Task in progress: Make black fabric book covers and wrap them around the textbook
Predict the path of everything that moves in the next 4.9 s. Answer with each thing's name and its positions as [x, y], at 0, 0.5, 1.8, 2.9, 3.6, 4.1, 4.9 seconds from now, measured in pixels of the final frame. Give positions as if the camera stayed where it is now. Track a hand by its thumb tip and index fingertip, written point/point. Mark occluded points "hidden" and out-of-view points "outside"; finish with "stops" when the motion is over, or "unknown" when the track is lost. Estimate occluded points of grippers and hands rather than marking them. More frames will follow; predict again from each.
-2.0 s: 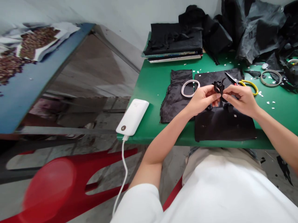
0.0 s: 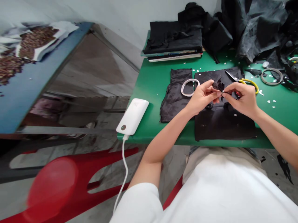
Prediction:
left hand: [226, 94]/[217, 92] [226, 92]/[220, 92] [224, 93]/[219, 94] [219, 95]/[221, 97] [218, 93]/[219, 96] [196, 81]/[195, 86] [222, 97]/[225, 96]
right hand: [221, 94]/[224, 95] [220, 95]/[223, 94] [223, 93]/[223, 97] [223, 94]/[222, 100] [224, 91]/[225, 96] [225, 85]/[229, 92] [224, 90]/[227, 95]

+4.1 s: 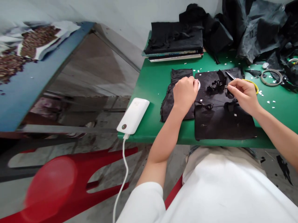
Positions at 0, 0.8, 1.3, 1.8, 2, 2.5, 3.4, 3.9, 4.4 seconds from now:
small black fabric bow: [226, 87] [224, 91] [220, 89] [221, 87] [220, 86] [221, 91] [218, 83] [220, 83] [224, 104]
left hand: [197, 81]/[195, 86] [223, 97]/[226, 97] [218, 87]/[217, 87] [217, 86]/[218, 88] [213, 80]/[217, 81] [226, 92]/[221, 92] [215, 81]/[211, 83] [217, 82]/[212, 86] [220, 102]/[216, 103]
right hand: [226, 85]/[229, 92] [224, 90]/[227, 95] [229, 86]/[227, 75] [225, 89]/[225, 88] [225, 88]/[225, 89] [224, 90]/[224, 93] [231, 82]/[233, 87] [237, 95]/[235, 88] [241, 93]/[240, 87]

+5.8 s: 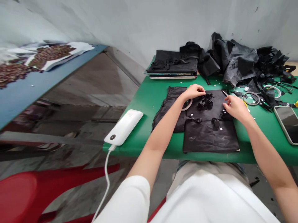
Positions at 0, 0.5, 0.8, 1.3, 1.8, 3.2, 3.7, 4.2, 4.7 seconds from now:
white tape roll: [186, 103] [186, 103] [186, 103] [186, 103] [186, 103] [186, 103] [179, 102] [174, 101] [175, 101]
red and yellow scissors: [229, 97] [229, 97] [229, 97] [231, 100] [232, 102] [232, 103] [238, 104] [239, 103] [239, 103]
folded black fabric piece: [169, 108] [169, 108] [169, 108] [169, 108] [169, 108] [169, 108] [161, 110] stops
left hand: [205, 94]/[205, 95] [204, 95]/[204, 96] [205, 95]/[203, 94] [206, 96]/[205, 93] [205, 96]/[205, 96] [199, 87]/[199, 88] [191, 102]/[194, 95] [183, 100]/[186, 97] [190, 103]/[186, 108]
right hand: [225, 104]/[224, 101] [224, 105]/[223, 103] [226, 106]/[223, 103] [230, 101]/[228, 100] [237, 105]/[235, 100] [237, 105]/[237, 103] [241, 106]/[243, 103] [226, 105]/[232, 109] [225, 107]/[231, 109]

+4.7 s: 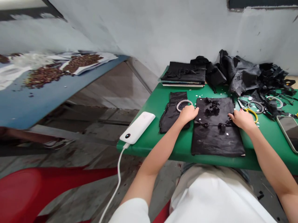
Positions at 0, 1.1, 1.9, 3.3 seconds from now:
white tape roll: [184, 106] [184, 106] [186, 106] [196, 94]
left hand: [198, 108]/[194, 113] [200, 110]/[194, 113] [187, 112]/[187, 111] [195, 111]/[192, 117]

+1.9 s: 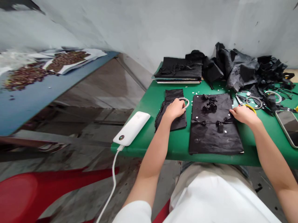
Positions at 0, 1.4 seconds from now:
white tape roll: [182, 103] [192, 91]
left hand: [184, 109]/[184, 109] [192, 108]/[188, 115]

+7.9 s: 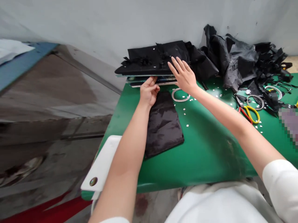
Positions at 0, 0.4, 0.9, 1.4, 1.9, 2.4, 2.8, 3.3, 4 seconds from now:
black fabric-covered book with flower decoration: [154, 58] [153, 59] [153, 56] [154, 56] [153, 54] [154, 55] [155, 55] [156, 53] [155, 50]
blue illustrated textbook: [162, 80] [162, 80] [162, 80] [162, 80] [162, 80] [162, 80] [162, 80] [162, 80] [162, 72]
black fabric-covered book with ties: [153, 72] [153, 72] [153, 69] [153, 69] [153, 67] [154, 68] [155, 68] [155, 67] [155, 61]
left hand: [158, 86]/[157, 75] [157, 86]/[157, 75] [154, 81]/[152, 74] [152, 81]/[153, 76] [151, 80]/[154, 79] [158, 84]/[152, 73] [151, 84]/[153, 78] [145, 80]/[147, 71] [147, 70]/[151, 69]
right hand: [177, 75]/[168, 63] [171, 78]/[170, 67] [166, 69]/[177, 66] [164, 69]/[170, 62] [163, 63]/[169, 58] [164, 72]/[170, 61] [171, 73]/[168, 60] [168, 72]/[169, 60] [170, 69]/[168, 56]

